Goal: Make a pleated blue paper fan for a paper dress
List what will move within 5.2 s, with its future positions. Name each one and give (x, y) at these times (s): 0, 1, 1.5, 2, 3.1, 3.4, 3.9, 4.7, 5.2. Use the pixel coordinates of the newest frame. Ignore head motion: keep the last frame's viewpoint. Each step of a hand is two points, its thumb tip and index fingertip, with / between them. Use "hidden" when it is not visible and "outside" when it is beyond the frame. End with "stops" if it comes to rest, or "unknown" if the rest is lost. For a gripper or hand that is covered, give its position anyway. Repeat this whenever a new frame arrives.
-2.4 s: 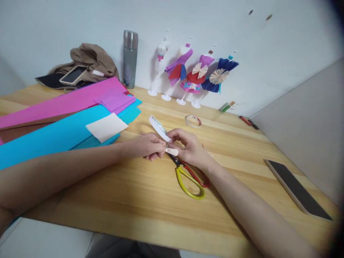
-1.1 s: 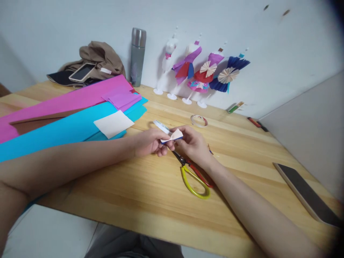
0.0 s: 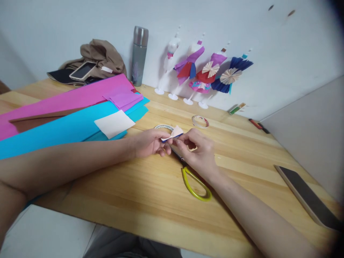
blue and cream pleated paper fan: (173, 135) (175, 146) (176, 151) (180, 155) (181, 154) (179, 149) (179, 150) (183, 164) (183, 172)
scissors with yellow and red handles: (189, 173) (189, 173) (189, 173) (189, 173) (189, 173) (188, 172) (210, 166) (219, 171) (220, 175)
white tape roll: (164, 130) (164, 130) (164, 130) (164, 130) (164, 130) (164, 130) (164, 130) (177, 140) (183, 146)
left hand: (172, 137)/(170, 142) (171, 146)/(169, 154) (175, 155)/(175, 159) (176, 155)/(175, 161) (179, 154)/(182, 156) (175, 150)/(181, 149) (175, 149)/(180, 151) (177, 161)/(185, 166) (177, 169)/(178, 177)
right hand: (176, 140)/(177, 146) (174, 144)/(172, 148) (171, 153)/(179, 154) unknown

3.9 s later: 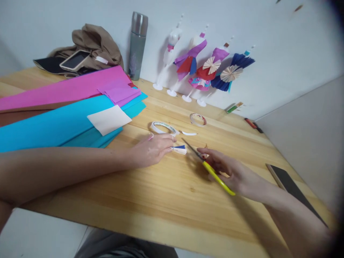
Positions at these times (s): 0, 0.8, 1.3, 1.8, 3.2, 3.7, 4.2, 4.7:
blue and cream pleated paper fan: (176, 148) (180, 163) (180, 171) (179, 174) (173, 141) (174, 142) (175, 142) (174, 145)
scissors with yellow and red handles: (207, 166) (216, 172) (216, 175) (216, 181) (189, 174) stops
white tape roll: (164, 130) (175, 139) (181, 146) (183, 149) (160, 121) (162, 119) stops
left hand: (172, 148)/(177, 150) (174, 160)/(182, 165) (174, 169)/(174, 176) (175, 171)/(167, 177) (170, 143)/(165, 148) unknown
right hand: (203, 173)/(194, 155) (209, 179)/(195, 166) (212, 186)/(195, 169) (208, 193)/(193, 178) (196, 153)/(186, 151) (174, 125)/(163, 126) (173, 148)/(170, 138) (171, 145)/(171, 148)

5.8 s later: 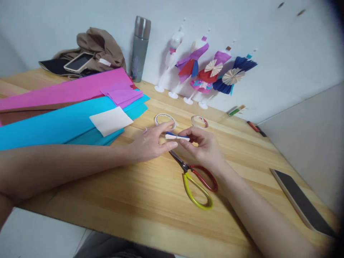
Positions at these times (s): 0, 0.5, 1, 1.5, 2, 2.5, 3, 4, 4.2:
blue and cream pleated paper fan: (177, 137) (173, 136) (168, 135) (167, 138) (169, 140) (170, 143) (169, 152) (169, 139) (170, 141)
left hand: (174, 142)/(176, 127) (174, 136)/(172, 137) (173, 136)/(170, 133) (171, 137)/(173, 125) (173, 141)/(175, 128) (174, 144)/(176, 131) (172, 157)/(181, 134) (171, 140)/(171, 123) (170, 143)/(172, 125)
right hand: (177, 139)/(177, 139) (174, 139)/(173, 138) (170, 146)/(167, 137) (172, 144)/(172, 146) (176, 144)/(176, 144) (178, 143)/(181, 148) (171, 142)/(175, 145) (171, 144)/(178, 148) (174, 139)/(181, 146)

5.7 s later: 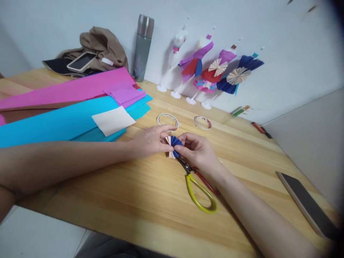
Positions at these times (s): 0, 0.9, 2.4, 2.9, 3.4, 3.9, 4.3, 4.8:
blue and cream pleated paper fan: (173, 147) (177, 142) (171, 143) (170, 145) (173, 139) stops
left hand: (175, 150)/(178, 129) (178, 150)/(175, 145) (176, 147)/(170, 148) (179, 155)/(171, 154) (176, 144)/(175, 144) (177, 143)/(174, 144) stops
right hand: (171, 147)/(175, 145) (181, 137)/(181, 138) (176, 143)/(179, 150) (173, 146)/(175, 145) (180, 138)/(182, 141) (180, 139)/(183, 141) (188, 133)/(187, 144) (179, 142)/(181, 149)

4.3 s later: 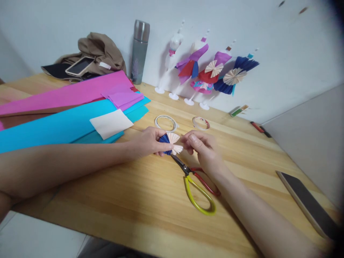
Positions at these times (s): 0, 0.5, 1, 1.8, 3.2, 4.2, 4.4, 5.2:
left hand: (174, 148)/(171, 150) (175, 146)/(171, 147) (175, 150)/(173, 150) (174, 150)/(172, 150) (175, 146)/(170, 148) (175, 144)/(174, 144) (172, 139)/(171, 139) (173, 150)/(170, 149)
right hand: (184, 135)/(184, 145) (176, 143)/(178, 150) (177, 143)/(180, 150) (178, 138)/(185, 148) (183, 142)/(185, 147) (183, 141)/(184, 146) (182, 142)/(181, 147) (180, 143)/(180, 133)

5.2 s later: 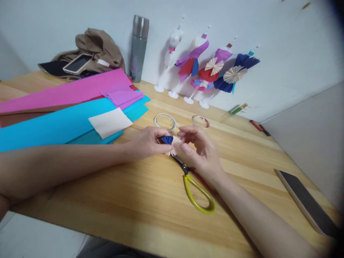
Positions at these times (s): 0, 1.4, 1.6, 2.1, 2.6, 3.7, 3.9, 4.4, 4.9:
left hand: (173, 149)/(170, 148) (174, 145)/(174, 145) (174, 146)/(172, 146) (174, 144)/(174, 143) (172, 138)/(169, 142) (172, 150)/(171, 148) (172, 146)/(170, 146) (172, 146)/(170, 146) (172, 138)/(169, 139)
right hand: (180, 142)/(180, 132) (172, 143)/(178, 146) (170, 145)/(176, 148) (172, 144)/(179, 146) (169, 145)/(175, 144) (172, 143)/(174, 142) (172, 142)/(177, 147) (173, 142)/(176, 146) (169, 144)/(173, 141)

